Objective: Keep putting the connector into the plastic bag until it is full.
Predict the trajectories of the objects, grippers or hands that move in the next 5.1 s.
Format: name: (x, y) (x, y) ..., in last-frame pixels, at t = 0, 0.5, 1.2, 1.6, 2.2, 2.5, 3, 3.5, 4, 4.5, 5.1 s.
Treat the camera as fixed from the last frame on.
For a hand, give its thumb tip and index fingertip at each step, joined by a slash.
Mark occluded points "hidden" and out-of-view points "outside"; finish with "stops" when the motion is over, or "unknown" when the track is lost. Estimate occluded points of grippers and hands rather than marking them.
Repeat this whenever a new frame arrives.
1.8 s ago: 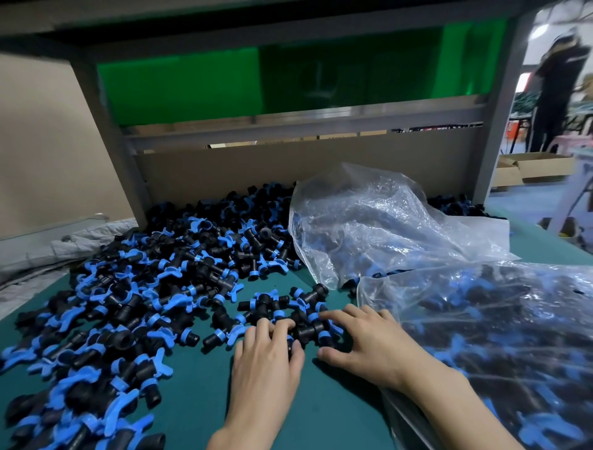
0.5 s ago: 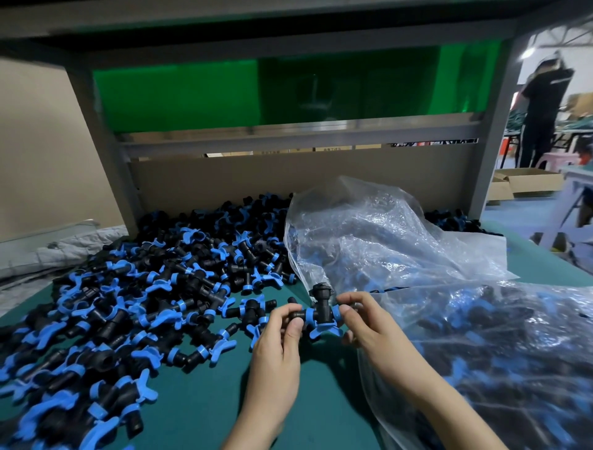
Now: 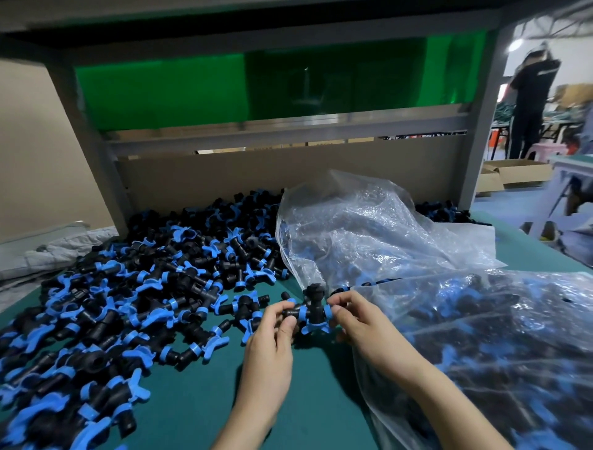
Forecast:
black and blue connector: (315, 311) (315, 309) (313, 311) (311, 313) (313, 316) (300, 313) (296, 331) (317, 341) (361, 333) hidden hidden
clear plastic bag of connectors: (491, 353) (491, 353) (491, 353) (491, 353) (491, 353) (491, 353) (522, 370) (534, 371) (545, 374) (559, 364) (499, 360)
left hand: (291, 317)/(297, 305) (290, 313)/(298, 307) (288, 314)/(295, 305) (289, 314)/(294, 311) (290, 319)/(295, 309) (271, 310)/(281, 322) (267, 321)/(278, 330) (289, 335)/(300, 340) (343, 336)/(355, 341) unknown
right hand: (332, 305)/(326, 307) (334, 301)/(325, 302) (333, 308)/(322, 304) (331, 313)/(325, 307) (337, 318)/(331, 313) (359, 312)/(319, 299) (352, 395)/(346, 390) (364, 353)/(335, 354) (379, 297)/(382, 304) (378, 277)/(379, 285) (346, 321)/(318, 314)

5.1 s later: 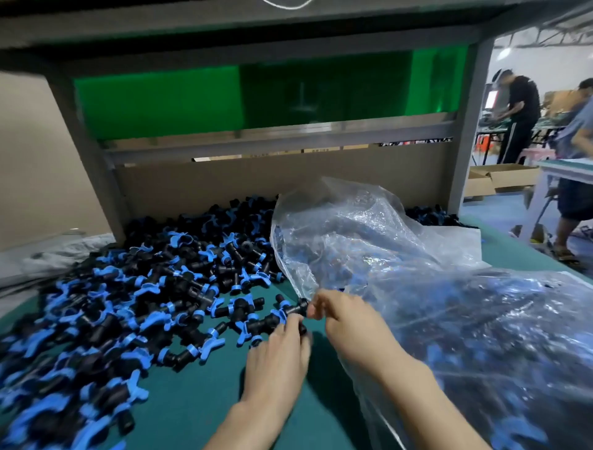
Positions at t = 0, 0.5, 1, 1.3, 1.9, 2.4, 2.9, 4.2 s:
black and blue connector: (290, 311) (296, 313) (295, 309) (298, 308) (301, 308) (301, 307) (300, 306) (298, 296)
left hand: (307, 331)/(300, 323) (282, 314)/(286, 314) (269, 311)/(283, 311) (271, 309)/(286, 311) (284, 308)/(290, 310) (280, 308)/(287, 310) (277, 309)/(286, 305) (275, 301)/(286, 312)
right hand: (337, 320)/(310, 314) (341, 316)/(325, 306) (321, 307)/(310, 300) (318, 307)/(310, 297) (321, 308)/(308, 298) (319, 309)/(316, 303) (319, 310)/(317, 305) (318, 287)/(317, 291)

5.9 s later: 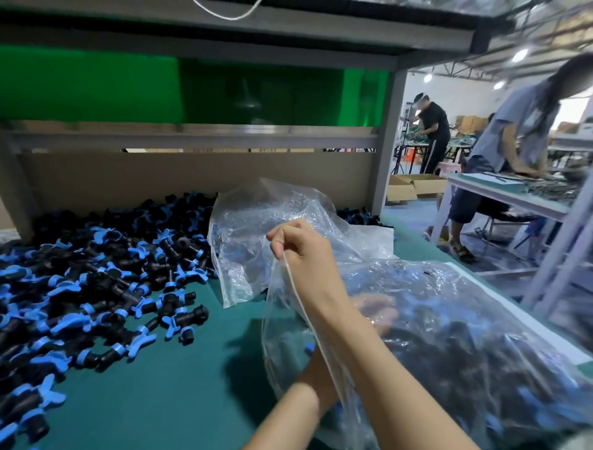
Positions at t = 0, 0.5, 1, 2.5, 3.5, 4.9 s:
black and blue connector: (184, 323) (184, 323) (184, 323) (232, 309) (233, 309) (216, 312)
clear plastic bag of connectors: (417, 348) (413, 343) (394, 340) (381, 335) stops
right hand: (294, 261)/(280, 262) (285, 264)/(269, 271) (288, 285)/(268, 288) (247, 305)/(255, 314) (257, 299)/(260, 317) (284, 309)/(243, 297)

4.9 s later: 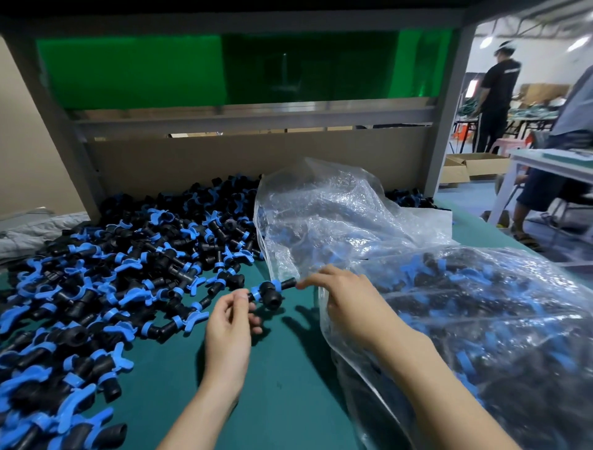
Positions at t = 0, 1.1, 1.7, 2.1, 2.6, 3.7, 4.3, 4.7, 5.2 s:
black and blue connector: (225, 281) (225, 281) (225, 281) (228, 278) (290, 277) (279, 275) (280, 278) stops
clear plastic bag of connectors: (459, 336) (519, 357) (461, 346) (439, 320) stops
right hand: (336, 294)/(293, 280) (354, 246)/(343, 254) (320, 273)/(295, 283) (310, 308)/(293, 309) (300, 282)/(298, 260) (302, 277)/(297, 276) (300, 277)/(286, 273) stops

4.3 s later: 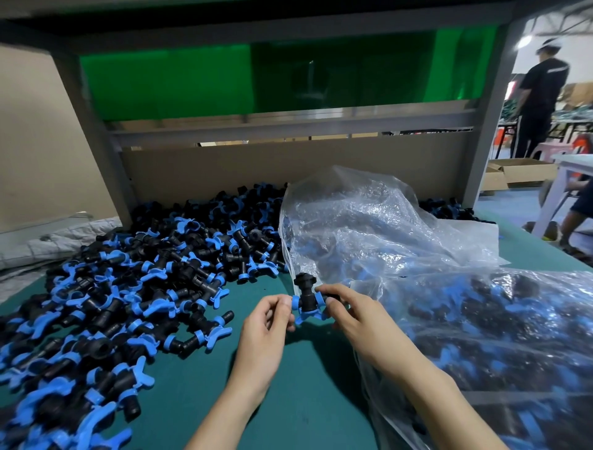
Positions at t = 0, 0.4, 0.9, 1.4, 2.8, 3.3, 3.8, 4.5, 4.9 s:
black and blue connector: (308, 298) (307, 299) (308, 300) (307, 301) (443, 425) hidden hidden hidden hidden
black and blue connector: hidden hidden hidden hidden hidden hidden hidden (248, 262) (309, 311)
clear plastic bag of connectors: (491, 353) (491, 353) (491, 353) (491, 353) outside outside (515, 369) (499, 355) (499, 355)
left hand: (287, 301)/(295, 306) (289, 300)/(296, 303) (290, 301)/(296, 301) (288, 304)/(295, 299) (408, 362)/(421, 384) unknown
right hand: (329, 296)/(313, 291) (330, 300)/(313, 290) (326, 301)/(315, 294) (327, 303)/(313, 290) (393, 267)/(386, 279) (374, 265)/(366, 282) (346, 312)/(323, 316) (358, 308)/(343, 307) (329, 301)/(323, 285)

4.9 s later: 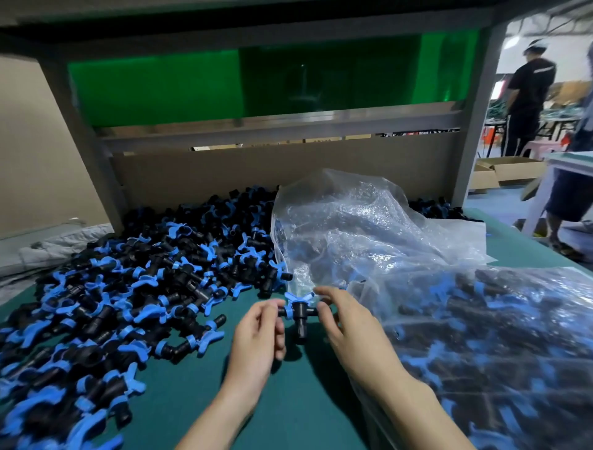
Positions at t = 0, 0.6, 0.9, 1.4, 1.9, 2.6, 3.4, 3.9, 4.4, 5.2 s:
black and blue connector: (299, 313) (299, 315) (299, 312) (301, 314) (297, 311) (287, 312) (334, 336) hidden hidden hidden
clear plastic bag of connectors: (482, 351) (482, 351) (482, 351) (482, 351) (482, 351) (517, 366) (536, 375) (546, 378) (508, 367) (489, 349)
left hand: (272, 308)/(285, 309) (269, 301)/(282, 314) (269, 299)/(280, 321) (271, 298)/(281, 324) (270, 306)/(284, 308) (259, 310)/(270, 308) (310, 325)/(321, 331) unknown
right hand: (318, 302)/(313, 287) (324, 299)/(316, 308) (325, 299)/(314, 308) (328, 296)/(316, 302) (318, 297)/(310, 293) (347, 352)/(331, 353) (359, 298)/(350, 303) (359, 277)/(344, 281) (360, 298)/(335, 298) (335, 297)/(327, 285)

